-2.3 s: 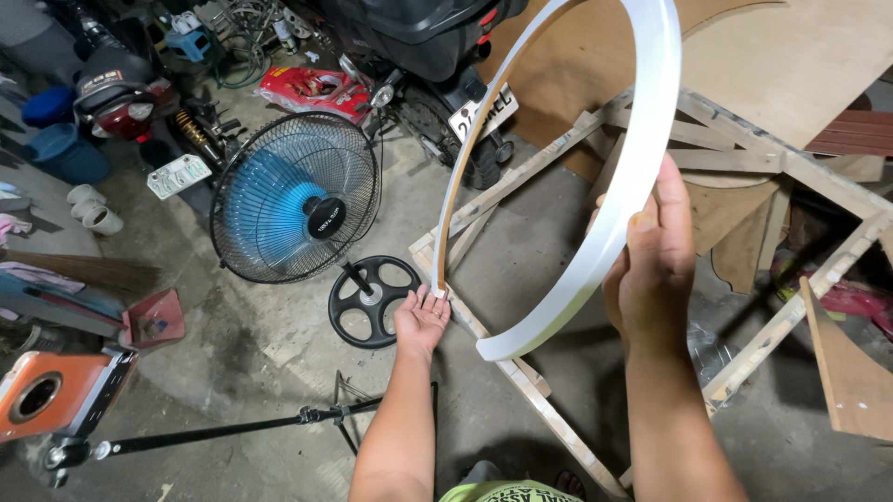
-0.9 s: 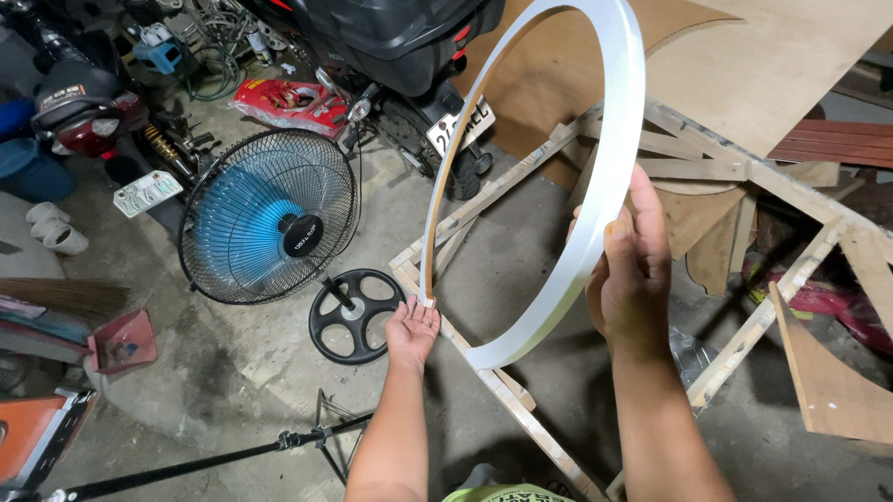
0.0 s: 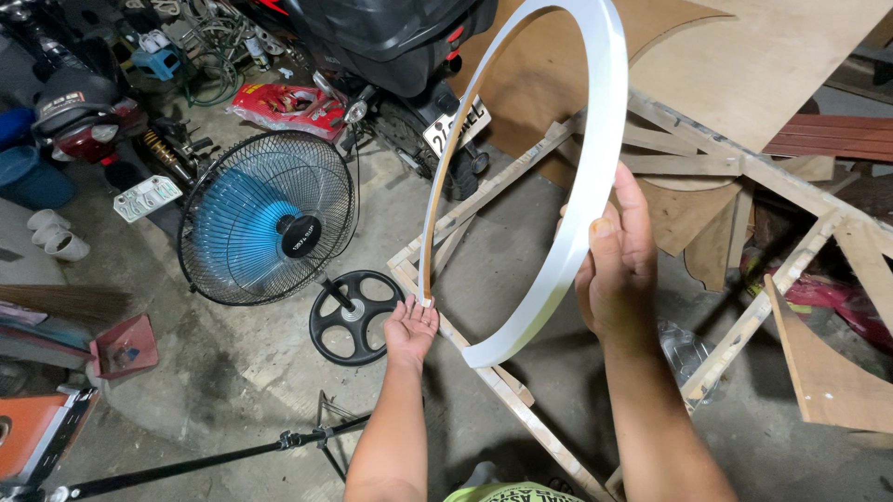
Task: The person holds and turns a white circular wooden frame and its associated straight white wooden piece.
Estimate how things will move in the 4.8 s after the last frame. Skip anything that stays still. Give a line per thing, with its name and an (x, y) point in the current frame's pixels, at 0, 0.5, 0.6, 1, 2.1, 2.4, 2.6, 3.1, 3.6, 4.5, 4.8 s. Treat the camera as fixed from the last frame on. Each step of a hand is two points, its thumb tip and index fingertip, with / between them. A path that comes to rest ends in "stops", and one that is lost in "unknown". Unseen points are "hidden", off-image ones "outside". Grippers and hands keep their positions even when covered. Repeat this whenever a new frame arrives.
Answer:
white C-shaped wooden frame: (522, 13) (526, 25) (524, 26) (521, 30) (525, 74) (531, 81) (528, 87) (525, 94) (519, 109) (509, 120) (512, 123)
left hand: (401, 300)/(412, 294) (393, 312)/(403, 307) (392, 315)/(402, 308) (393, 319)/(399, 312) (392, 343)/(398, 343) (382, 350)/(392, 355) (378, 357)/(387, 355) (366, 362)/(374, 357) (371, 368)/(380, 357) (375, 373)/(373, 361) (368, 372)/(370, 368)
right hand: (602, 220)/(616, 169) (612, 211)/(625, 159) (616, 209)/(629, 157) (622, 207)/(631, 151) (665, 195)/(661, 151) (662, 209)/(659, 166) (665, 215)/(658, 170) (672, 217)/(660, 173) (678, 208)/(663, 167) (674, 191)/(654, 157) (672, 188)/(654, 156)

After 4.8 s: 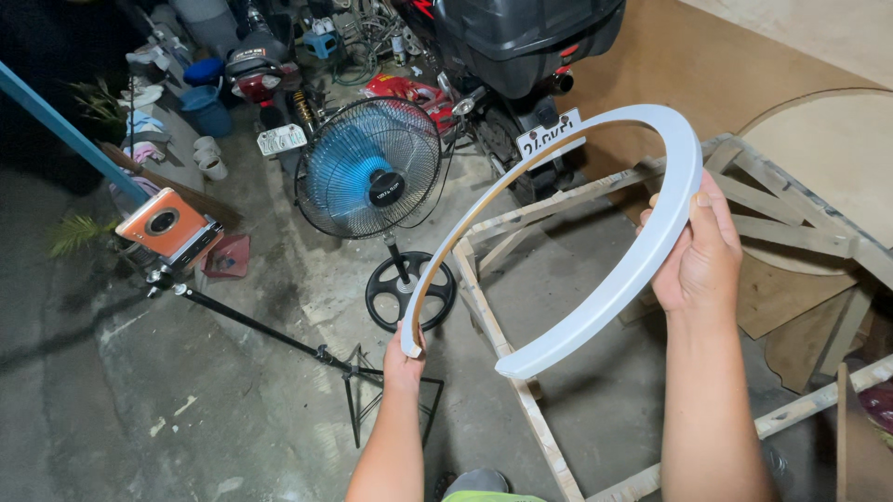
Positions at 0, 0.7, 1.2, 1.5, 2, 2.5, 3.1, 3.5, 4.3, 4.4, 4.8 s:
white C-shaped wooden frame: (583, 124) (581, 124) (587, 130) (585, 135) (581, 138) (575, 144) (568, 160) (563, 162) (558, 170) (553, 172) (538, 180)
left hand: (401, 320)/(404, 319) (395, 319)/(403, 321) (390, 318)/(402, 319) (386, 318)/(396, 318) (378, 319)/(390, 315) (382, 322)/(388, 317) (372, 320)/(385, 319) (373, 320)/(382, 320) (383, 325)/(384, 319) (381, 328)/(384, 320) (374, 328)/(377, 318)
right hand: (695, 189)/(693, 165) (698, 182)/(691, 159) (700, 181)/(694, 162) (702, 181)/(693, 162) (697, 184)/(686, 165) (689, 186)/(677, 170) (691, 183)/(681, 172) (690, 181)/(676, 171) (684, 175)/(670, 179) (678, 174)/(668, 175) (668, 179)/(654, 168)

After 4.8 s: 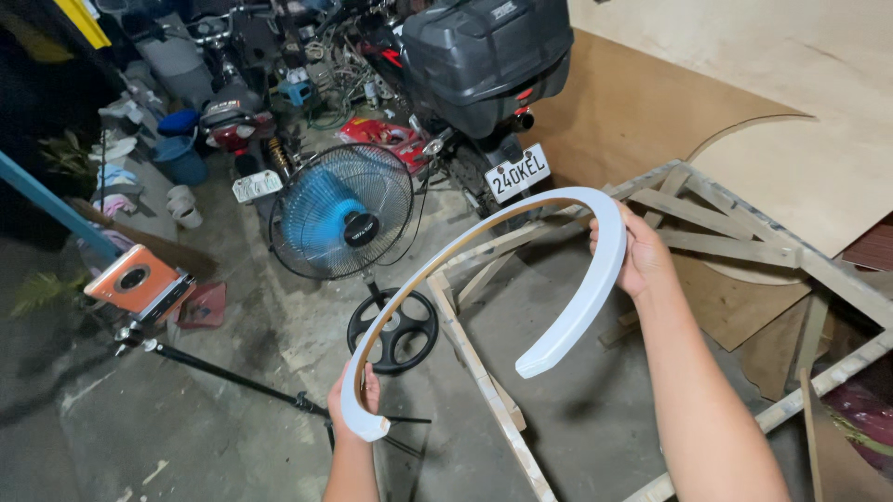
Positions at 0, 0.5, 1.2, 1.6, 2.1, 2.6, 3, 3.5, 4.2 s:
white C-shaped wooden frame: (500, 215) (504, 218) (500, 207) (489, 221) (473, 231) (471, 239) (465, 249) (452, 256) (427, 264)
left hand: (351, 369)/(354, 359) (347, 367)/(352, 358) (342, 364)/(352, 351) (336, 376)/(345, 362) (321, 381)/(331, 362) (317, 367)/(321, 367) (306, 371)/(316, 358) (296, 378)/(310, 362) (292, 383)/(307, 365)
right hand: (614, 209)/(602, 200) (621, 206)/(610, 200) (621, 202)/(605, 186) (616, 214)/(599, 197) (606, 219)/(594, 206) (614, 226)/(597, 219) (618, 223)/(595, 216) (610, 228)/(580, 224) (613, 232)/(575, 229)

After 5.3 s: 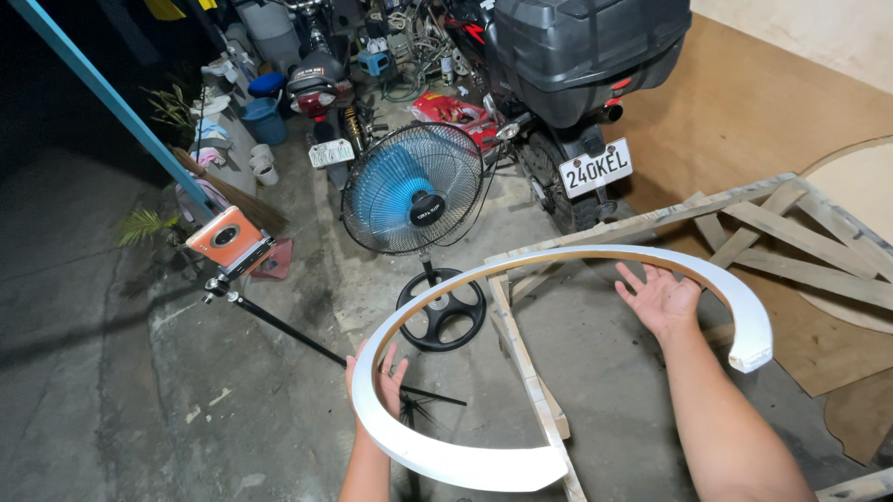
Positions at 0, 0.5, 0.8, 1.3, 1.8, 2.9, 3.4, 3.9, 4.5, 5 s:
white C-shaped wooden frame: (453, 280) (444, 286) (434, 287) (421, 290) (417, 298) (411, 307) (405, 323) (402, 324) (391, 318) (386, 324)
left hand: (350, 354)/(369, 342) (342, 365)/(364, 350) (333, 376)/(353, 352) (322, 381)/(343, 349) (310, 390)/(345, 353) (309, 404)/(342, 362) (306, 417)/(334, 375) (301, 425)/(339, 378) (289, 429)/(329, 382) (287, 430)/(328, 382)
right hand: (676, 266)/(646, 250) (663, 265)/(639, 250) (648, 268)/(623, 255) (637, 273)/(619, 265) (633, 271)/(610, 264) (617, 282)/(592, 267) (607, 288)/(588, 274) (603, 285)/(583, 274) (590, 278)/(585, 280) (567, 278)/(567, 279)

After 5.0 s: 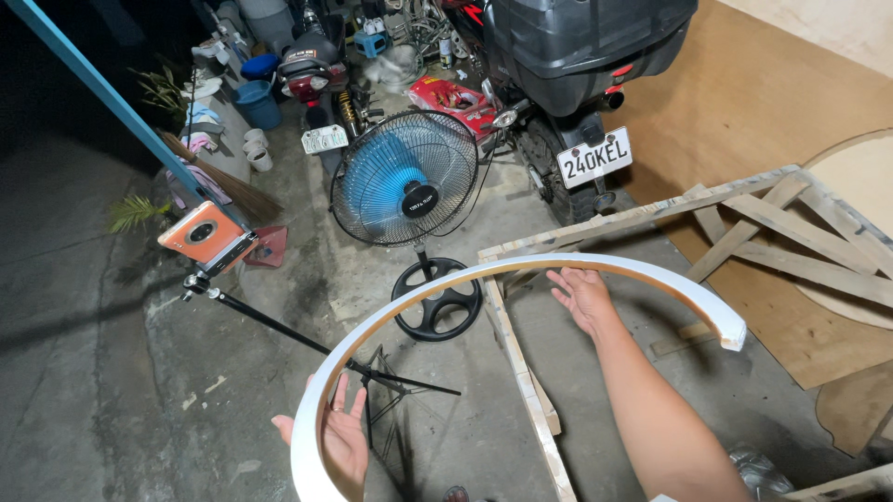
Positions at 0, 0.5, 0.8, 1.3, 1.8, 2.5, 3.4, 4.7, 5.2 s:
white C-shaped wooden frame: (377, 317) (369, 320) (366, 323) (361, 325) (355, 341) (340, 368) (337, 373) (363, 365) (416, 334)
left hand: (274, 425)/(317, 375) (270, 429)/(306, 382) (271, 422)/(305, 379) (267, 421)/(306, 379) (260, 426)/(297, 387) (277, 408)/(311, 373) (257, 425)/(296, 391) (305, 435)/(306, 397) (365, 395)/(357, 354)
right hand: (562, 270)/(563, 271) (564, 268)/(559, 271) (564, 267)/(558, 271) (564, 271)/(559, 271) (556, 273)/(551, 278) (565, 281)/(561, 283) (550, 280)/(546, 284) (560, 290)/(557, 294) (617, 298)/(612, 300)

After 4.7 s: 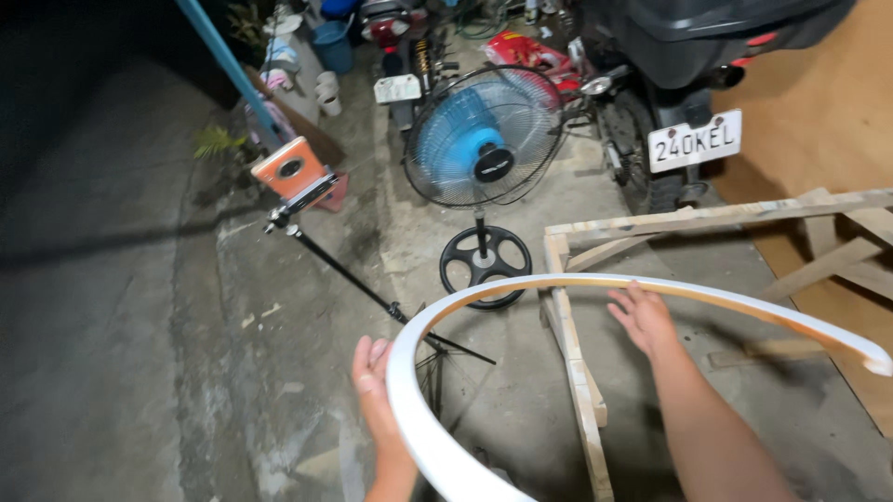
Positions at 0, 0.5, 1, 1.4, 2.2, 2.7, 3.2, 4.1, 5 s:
white C-shaped wooden frame: (419, 323) (476, 303) (549, 276) (527, 276) (399, 323) (365, 338) (356, 339) (352, 340) (332, 336)
left hand: (364, 382)/(365, 345) (430, 357)/(422, 314) (530, 355)/(483, 298) (504, 339)/(467, 290) (335, 340)/(362, 314) (298, 351)/(332, 330) (296, 351)/(321, 326) (285, 381)/(295, 335) (268, 386)/(269, 329)
right hand: (631, 281)/(626, 284) (694, 300)/(687, 302) (737, 320)/(726, 318) (724, 311)/(716, 313) (637, 269)/(633, 273) (599, 266)/(601, 270) (586, 269)/(585, 276) (553, 272)/(546, 279) (520, 283)/(515, 289)

